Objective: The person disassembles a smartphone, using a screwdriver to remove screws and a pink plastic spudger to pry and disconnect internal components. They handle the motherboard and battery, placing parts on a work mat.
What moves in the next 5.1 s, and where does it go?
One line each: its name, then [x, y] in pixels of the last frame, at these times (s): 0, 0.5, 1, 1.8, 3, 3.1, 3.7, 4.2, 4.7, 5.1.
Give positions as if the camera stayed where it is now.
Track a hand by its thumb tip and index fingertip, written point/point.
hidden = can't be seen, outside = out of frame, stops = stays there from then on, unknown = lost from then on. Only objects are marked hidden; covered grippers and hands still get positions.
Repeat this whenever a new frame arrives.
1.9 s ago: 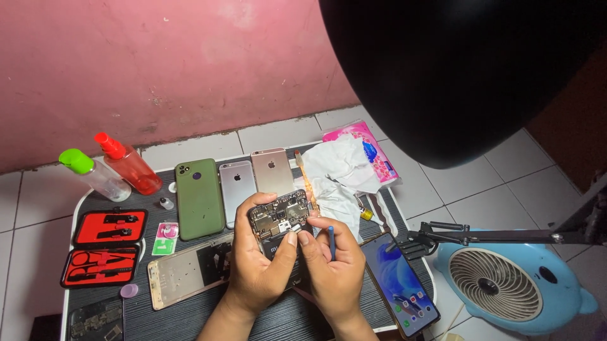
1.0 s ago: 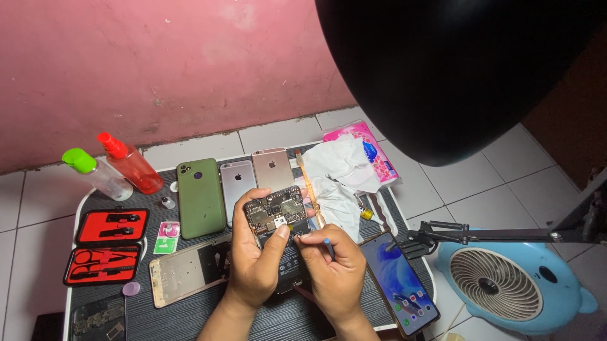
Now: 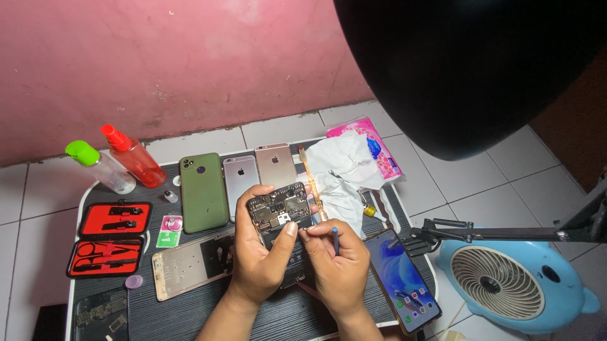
opened smartphone with exposed motherboard and battery: [285, 234] [284, 233] [231, 321] [219, 334] [229, 322] stops
thin dark blue pry tool: [336, 242] [344, 241] [329, 236] [310, 231] stops
left hand: [292, 226]/[275, 191] [291, 226]/[271, 190] [226, 304]/[208, 272] [224, 319]/[206, 286] [233, 306]/[218, 280] [232, 305]/[218, 282] [234, 303]/[219, 285] [233, 303]/[215, 286] [234, 301]/[215, 287] [231, 300]/[210, 284]
right hand: [306, 234]/[311, 234] [323, 235]/[330, 231] [311, 240]/[309, 225] [253, 321]/[254, 293] [245, 325]/[257, 295] [246, 325]/[257, 295] [247, 322]/[261, 291] [250, 320]/[264, 288] stops

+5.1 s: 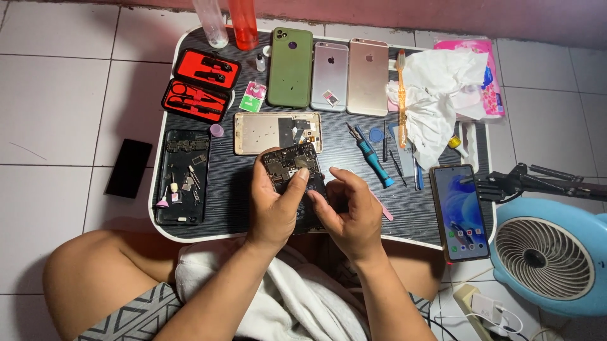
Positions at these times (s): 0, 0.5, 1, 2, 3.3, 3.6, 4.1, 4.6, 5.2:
left hand: [307, 170]/[290, 151] [305, 174]/[289, 148] [310, 175]/[295, 145] [315, 168]/[297, 140] [314, 170]/[295, 140] [316, 170]/[297, 140] [314, 170]/[296, 139] [306, 176]/[290, 138] [301, 175]/[291, 141]
right hand: [315, 194]/[334, 170] [313, 187]/[327, 172] [312, 185]/[315, 172] [312, 182]/[309, 164] [316, 183]/[309, 162] [315, 182]/[309, 161] [314, 183]/[311, 163] [316, 184]/[307, 164] [316, 184]/[305, 165]

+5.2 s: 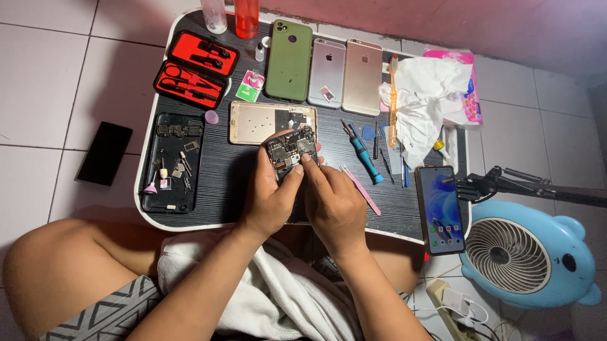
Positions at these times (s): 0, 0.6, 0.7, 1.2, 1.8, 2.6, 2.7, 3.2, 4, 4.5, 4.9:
opened smartphone with exposed motherboard and battery: [296, 173] [296, 175] [294, 173] [295, 178] [296, 185] [301, 191] [301, 192] [301, 193] [300, 192] [303, 182] [303, 184]
pink tweezers: [362, 191] [362, 191] [362, 191] [354, 181] [375, 197] [346, 189] [345, 189] [341, 190] [340, 189] [360, 202] [364, 197]
left hand: [300, 167]/[291, 132] [302, 166]/[291, 129] [297, 162]/[281, 126] [301, 171]/[294, 135] [303, 177]/[284, 138] [294, 165]/[299, 144] [291, 169]/[298, 146] [291, 171]/[300, 144] [286, 169]/[294, 143] [291, 171]/[283, 136] [301, 173]/[305, 147]
right hand: [312, 177]/[303, 157] [314, 178]/[305, 159] [310, 185]/[317, 156] [369, 189]/[376, 184] [372, 192]/[376, 188] [328, 180]/[332, 174] [326, 180]/[330, 173] [321, 183]/[323, 177] [320, 179]/[322, 175] [360, 186]/[343, 181] [365, 195]/[362, 165]

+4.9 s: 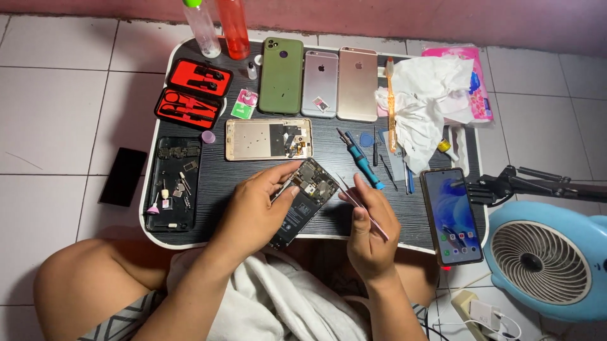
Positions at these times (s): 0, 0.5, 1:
pink tweezers: [364, 211] [358, 213] [353, 225]
left hand: [294, 190]/[298, 164] [298, 226]/[306, 164] [298, 219]/[277, 192]
right hand: [359, 212]/[356, 179] [338, 200]/[339, 193] [339, 203]/[334, 192]

